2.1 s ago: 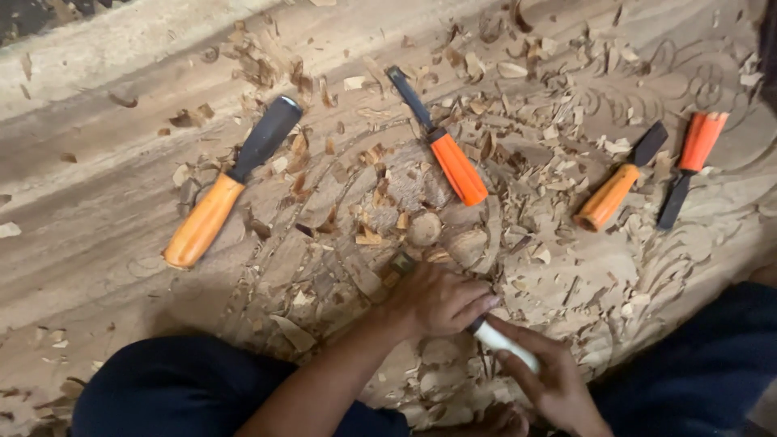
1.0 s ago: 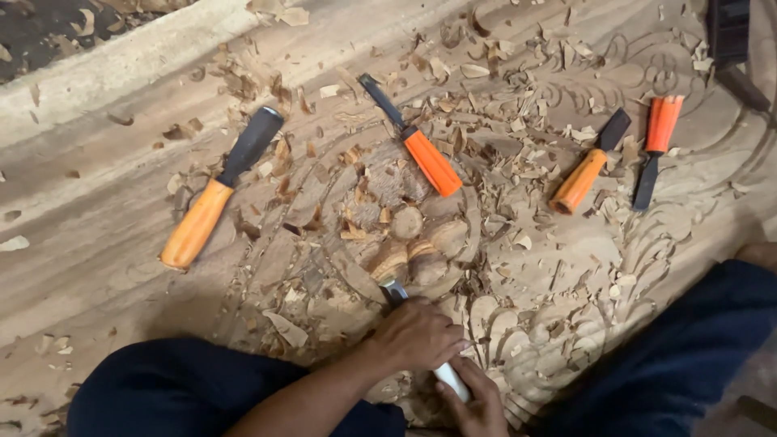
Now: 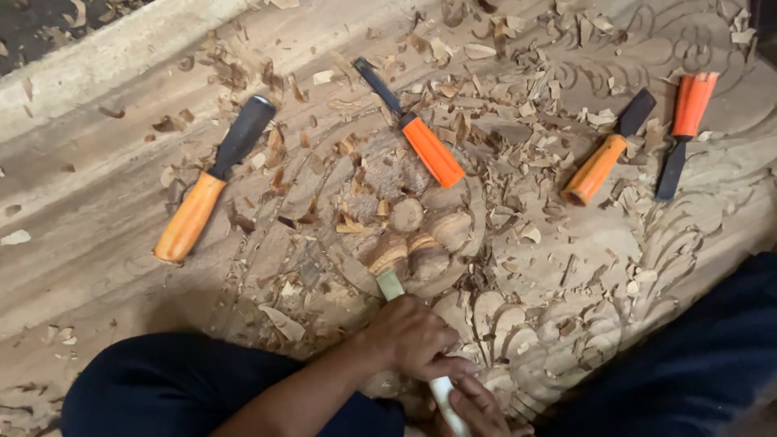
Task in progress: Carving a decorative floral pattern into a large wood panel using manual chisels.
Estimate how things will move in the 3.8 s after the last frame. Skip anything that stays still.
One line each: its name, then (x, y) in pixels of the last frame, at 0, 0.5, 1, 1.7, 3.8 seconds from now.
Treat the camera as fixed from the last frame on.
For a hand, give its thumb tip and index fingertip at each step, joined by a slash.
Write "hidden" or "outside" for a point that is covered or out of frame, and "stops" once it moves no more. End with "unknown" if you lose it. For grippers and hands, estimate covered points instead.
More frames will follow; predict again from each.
white-handled chisel: (437, 379) (426, 345) (425, 369) (423, 357) (480, 324)
left hand: (468, 374)/(422, 353) (460, 341)/(425, 327) (454, 363)/(414, 342) (456, 351)/(410, 331) (468, 302)/(466, 286)
right hand: (453, 398)/(441, 375) (443, 367)/(429, 342) (442, 391)/(432, 362) (438, 382)/(422, 349) (492, 364)/(483, 335)

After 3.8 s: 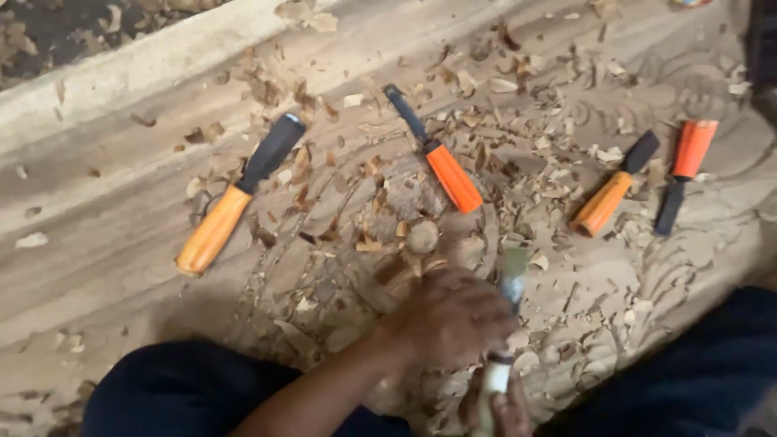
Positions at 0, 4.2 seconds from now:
white-handled chisel: (499, 357) (530, 314)
left hand: (496, 339)/(493, 322) (452, 283)/(458, 276)
right hand: (505, 395)/(495, 364) (498, 325)/(522, 289)

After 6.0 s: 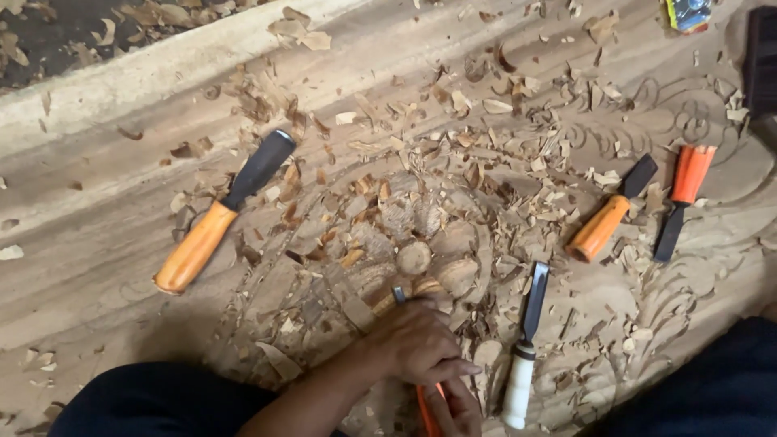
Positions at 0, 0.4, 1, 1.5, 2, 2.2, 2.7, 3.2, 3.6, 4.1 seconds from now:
narrow chisel with bright orange handle: (421, 374) (418, 361) (426, 376) (432, 349) (440, 365) (443, 353) (449, 363) (446, 360) (445, 352) (450, 342)
left hand: (473, 375)/(428, 370) (470, 364)/(423, 350) (471, 365)/(435, 363) (481, 337)/(451, 340) (483, 340)/(447, 348) (485, 326)/(450, 337) (488, 340)/(457, 347) (483, 332)/(453, 344) (486, 316)/(448, 334) (487, 311)/(457, 328)
right hand: (430, 388)/(430, 356) (424, 380)/(422, 353) (433, 384)/(433, 359) (442, 363)/(436, 346) (448, 378)/(442, 351) (451, 366)/(441, 346) (456, 374)/(447, 360) (456, 373)/(445, 352) (457, 360)/(446, 354) (463, 354)/(451, 342)

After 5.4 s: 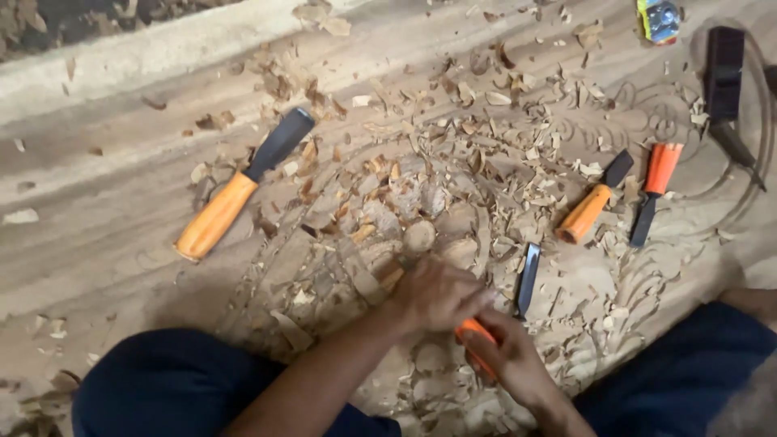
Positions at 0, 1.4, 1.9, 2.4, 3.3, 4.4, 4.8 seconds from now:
narrow chisel with bright orange handle: (463, 325) (467, 325) (451, 356) (414, 355) (411, 348) (429, 350) (428, 347)
left hand: (492, 293)/(471, 300) (491, 296)/(479, 297) (483, 350)/(459, 342) (464, 354)/(426, 349) (469, 381)/(436, 358) (482, 369)/(451, 355) (476, 357)/(436, 352)
right hand: (470, 330)/(463, 332) (471, 329)/(463, 326) (448, 376)/(443, 368) (415, 373)/(414, 348) (421, 376)/(423, 358) (433, 367)/(434, 355) (415, 365)/(416, 352)

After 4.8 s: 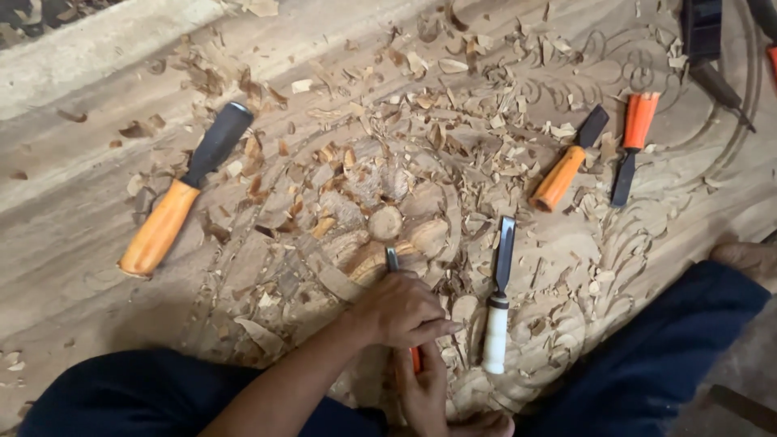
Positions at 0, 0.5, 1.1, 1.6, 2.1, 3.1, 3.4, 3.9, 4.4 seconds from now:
narrow chisel with bright orange handle: (408, 328) (423, 334) (396, 333) (397, 322) (403, 332) (431, 317) (450, 320) (464, 327) (473, 315)
left hand: (453, 329)/(415, 330) (476, 347)/(446, 335) (448, 334)/(414, 333) (445, 330)/(431, 327) (450, 338)/(413, 336) (437, 297)/(436, 300) (368, 255)/(364, 243) (343, 222)/(345, 206) (352, 280)/(363, 277)
right hand: (399, 348)/(399, 335) (417, 347)/(417, 336) (409, 348)/(399, 340) (409, 339)/(405, 328) (395, 353)/(396, 341) (422, 350)/(432, 320) (426, 350)/(439, 317) (424, 349)/(442, 315) (465, 334)/(496, 310)

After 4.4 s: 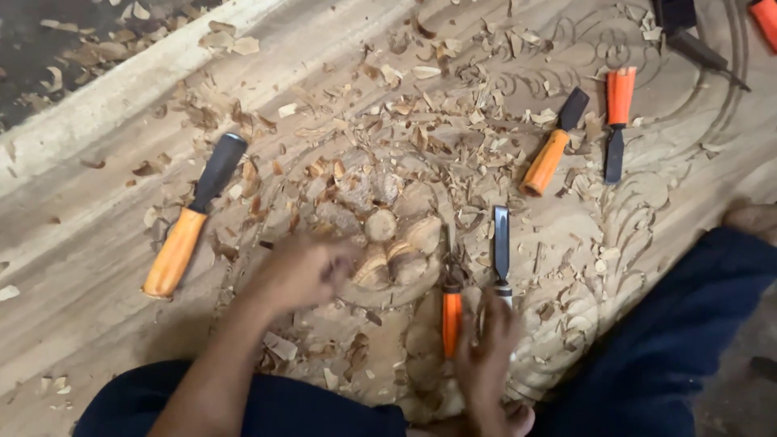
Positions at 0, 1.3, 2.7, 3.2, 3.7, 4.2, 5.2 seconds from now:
white-handled chisel: (503, 289) (315, 199) (329, 208) (409, 267) (468, 311) (469, 328) (473, 313)
left hand: (352, 278)/(363, 274) (332, 199)/(345, 193) (345, 210)/(354, 205) (407, 250)/(411, 231) (468, 322)/(467, 297) (467, 343)/(467, 313) (467, 327)/(470, 297)
right hand: (468, 315)/(494, 289) (334, 166)/(308, 154) (291, 155)/(260, 155) (227, 271)/(284, 233) (532, 280)/(481, 253) (490, 344)/(475, 296) (495, 321)/(475, 280)

